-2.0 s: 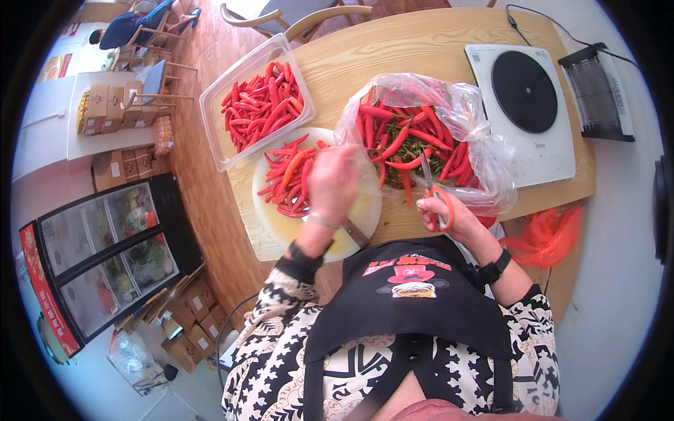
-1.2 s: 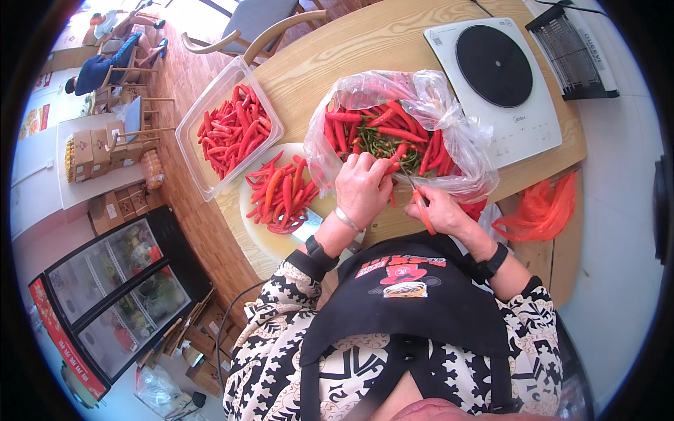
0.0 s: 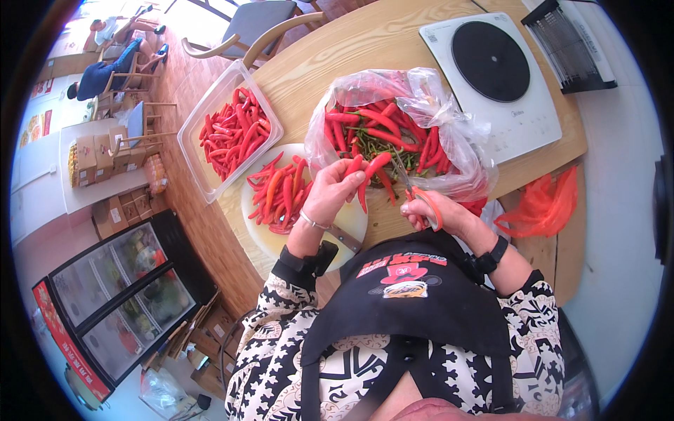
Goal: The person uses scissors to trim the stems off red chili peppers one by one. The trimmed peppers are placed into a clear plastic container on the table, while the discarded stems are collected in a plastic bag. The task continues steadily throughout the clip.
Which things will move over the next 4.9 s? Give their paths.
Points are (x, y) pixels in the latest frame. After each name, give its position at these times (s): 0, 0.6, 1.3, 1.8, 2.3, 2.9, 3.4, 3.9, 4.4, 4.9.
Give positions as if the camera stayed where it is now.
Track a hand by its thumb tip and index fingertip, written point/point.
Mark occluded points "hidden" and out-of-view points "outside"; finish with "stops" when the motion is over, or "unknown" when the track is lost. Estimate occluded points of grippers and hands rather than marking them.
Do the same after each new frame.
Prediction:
orange-handled scissors: (412, 192) (411, 198) (421, 182) (420, 186) (425, 186) (425, 186) (408, 200) (426, 179) (413, 198) (426, 177)
bunch of red chili peppers: (368, 168) (367, 179) (247, 185) hidden hidden hidden hidden hidden hidden hidden
bunch of red chili peppers: (383, 136) (383, 136) (383, 136) (383, 136) (398, 137) (378, 132) (371, 173) (378, 175) (381, 183) (328, 173)
left hand: (363, 172)/(367, 165) (370, 186)/(368, 178) (258, 190)/(257, 183) (299, 191)/(281, 175) (398, 130)/(378, 142) (370, 119)/(378, 122) (379, 184)/(382, 175) (390, 187)/(390, 176) (370, 197)/(377, 173) (328, 180)/(329, 158)
right hand: (403, 208)/(408, 215) (397, 214)/(404, 213) (413, 198)/(419, 208) (410, 201)/(418, 212) (412, 199)/(418, 210) (413, 202)/(419, 213) (401, 213)/(411, 205) (420, 195)/(413, 211) (409, 212)/(418, 201) (416, 192)/(411, 203)

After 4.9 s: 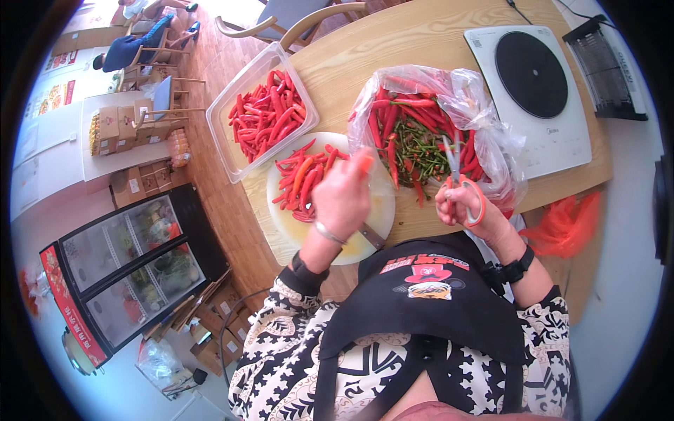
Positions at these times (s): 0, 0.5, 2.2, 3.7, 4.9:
orange-handled scissors: (458, 181) (450, 192) (442, 189) (432, 191) (420, 205)
bunch of red chili peppers: hidden (377, 127) (367, 116) (396, 159) (374, 136)
left hand: (360, 173)/(364, 151) (307, 123)/(300, 108) (378, 135)/(356, 107) (407, 160)/(402, 154) (373, 143)/(369, 134)
right hand: (448, 195)/(441, 205) (441, 203)/(435, 212) (429, 200)/(434, 215) (414, 204)/(419, 207) (409, 217)/(416, 213)

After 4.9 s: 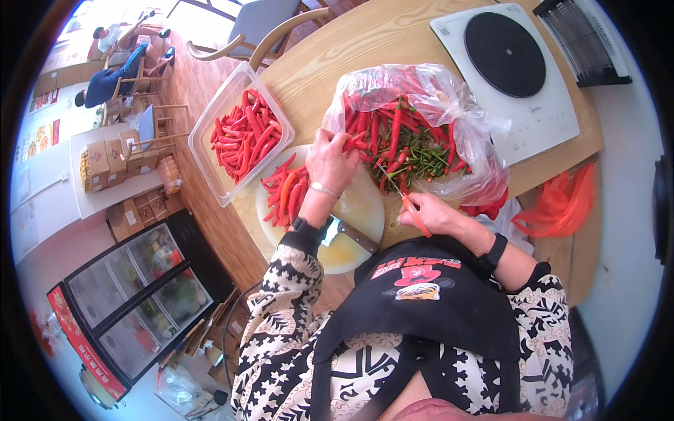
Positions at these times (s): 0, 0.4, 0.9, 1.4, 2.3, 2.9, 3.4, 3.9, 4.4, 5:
orange-handled scissors: (409, 205) (408, 186) (414, 193) (432, 181) (414, 195) (420, 197) (419, 205) (426, 200) (436, 192) (428, 190)
bunch of red chili peppers: (353, 142) (367, 152) (373, 168) (363, 153) (368, 166) (377, 168) (377, 176) (371, 178) hidden hidden
bunch of red chili peppers: hidden hidden hidden hidden hidden hidden hidden hidden (394, 133) (395, 151)
left hand: (353, 149)/(347, 140) (374, 152)/(370, 137) (382, 170)/(382, 161) (364, 162)/(363, 149) (382, 172)/(380, 169) (385, 177)/(379, 170) (380, 184)/(375, 177) (378, 180)/(379, 172) (297, 124)/(289, 113) (395, 157)/(397, 140)
right hand: (398, 219)/(405, 213) (399, 198)/(410, 188) (409, 208)/(418, 212) (425, 191)/(413, 205) (408, 211)/(418, 206) (410, 214)/(420, 214) (412, 220)/(422, 213) (426, 219)/(436, 231) (429, 205)/(426, 215) (414, 205)/(422, 198)

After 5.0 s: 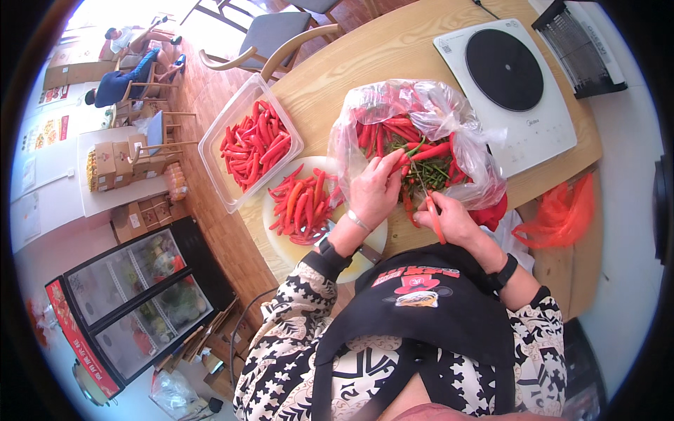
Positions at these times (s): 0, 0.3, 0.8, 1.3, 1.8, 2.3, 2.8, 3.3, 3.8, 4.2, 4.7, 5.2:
orange-handled scissors: (430, 202) (426, 205) (444, 194) (431, 202) (417, 201) (427, 207) (433, 203) (424, 206) (412, 210) (415, 202) (417, 200) (409, 195)
bunch of red chili peppers: (399, 163) (397, 177) (378, 157) (373, 146) (371, 194) (369, 190) (276, 149) stops
bunch of red chili peppers: hidden hidden hidden hidden hidden hidden (368, 137) (380, 141) (361, 170) (375, 179) (349, 139) (352, 128)
left hand: (398, 170)/(401, 153) (394, 185)/(397, 170) (391, 161)/(383, 157) (378, 154)/(375, 160) (372, 207)/(374, 203) (361, 200)/(363, 194) (344, 146)/(341, 134) (382, 156)/(372, 147) (370, 169)/(368, 162) (382, 177)/(381, 173) (360, 149)/(358, 136) (355, 138)/(349, 125)
right hand: (417, 216)/(425, 210) (416, 218)/(423, 213) (435, 207)/(433, 218) (421, 216)/(421, 222) (408, 221)/(412, 222) (418, 223)/(424, 231) (427, 218)/(424, 225) (416, 223)/(416, 228) (403, 230)/(405, 233) (399, 216)/(404, 221) (408, 213)/(411, 222) (398, 212)/(403, 220)

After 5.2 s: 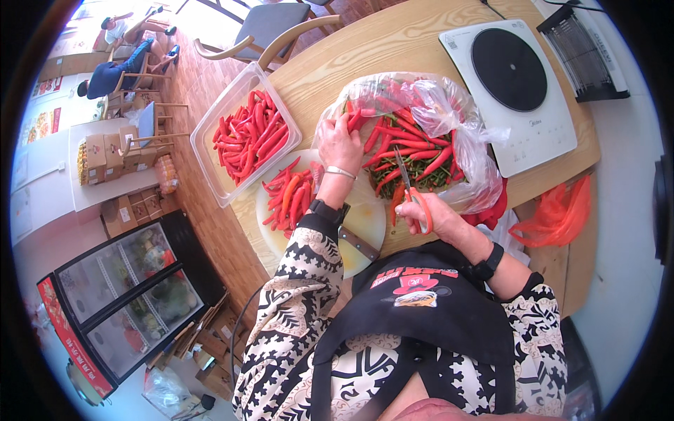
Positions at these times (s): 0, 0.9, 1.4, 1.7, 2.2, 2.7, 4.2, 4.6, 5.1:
orange-handled scissors: (410, 192) (416, 203) (431, 197) (435, 197) (430, 200) (409, 210) (407, 207) (414, 198) (416, 196)
bunch of red chili peppers: (351, 121) (375, 183) (327, 169) hidden hidden hidden hidden hidden hidden
bunch of red chili peppers: hidden hidden hidden (355, 128) (364, 134) (351, 169) (353, 160) (369, 174) (364, 169)
left hand: (353, 132)/(347, 118) (367, 194)/(370, 182) (325, 176)/(323, 164) (255, 146)/(249, 136) (369, 152)/(364, 144) (361, 161)/(364, 155) (353, 156)/(357, 149) (369, 171)/(376, 160) (359, 166)/(365, 154)
right hand: (398, 208)/(402, 216) (406, 216)/(416, 212) (424, 211)/(432, 224) (428, 213)/(431, 222) (419, 219)/(423, 226) (400, 228)/(405, 231) (399, 226)/(401, 231) (400, 215)/(406, 220) (416, 214)/(422, 227)

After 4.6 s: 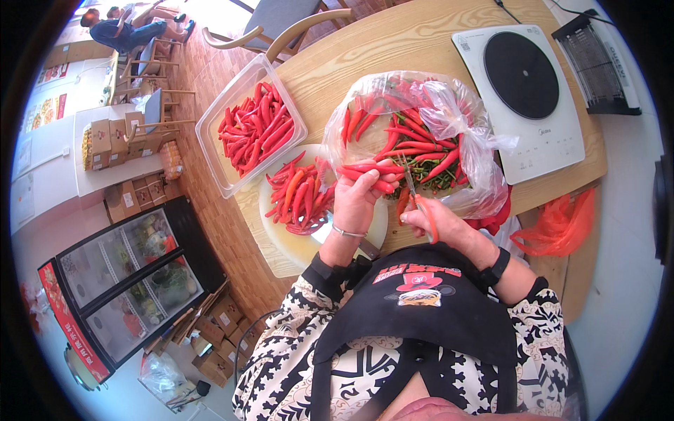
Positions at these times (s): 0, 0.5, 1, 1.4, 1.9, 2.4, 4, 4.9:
orange-handled scissors: (417, 200) (419, 200) (440, 180) (428, 199) (426, 197) (421, 195) (428, 197) (424, 193)
bunch of red chili peppers: (373, 174) (368, 170) (329, 179) (279, 187) hidden hidden hidden hidden
bunch of red chili peppers: (355, 123) (355, 123) (355, 123) (355, 123) (355, 123) (371, 129) (345, 119) (357, 124)
left hand: (374, 170)/(381, 160) (364, 166)/(370, 154) (324, 168)/(339, 168) (278, 187)/(273, 184) (340, 134)/(338, 124) (372, 142)/(366, 130) (349, 129)/(340, 122) (362, 131)/(353, 125)
right hand: (402, 216)/(408, 221) (418, 218)/(423, 231) (433, 192)/(441, 208) (421, 213)/(420, 220) (417, 213)/(418, 220) (408, 213)/(413, 221) (417, 213)/(419, 220) (411, 211)/(417, 223)

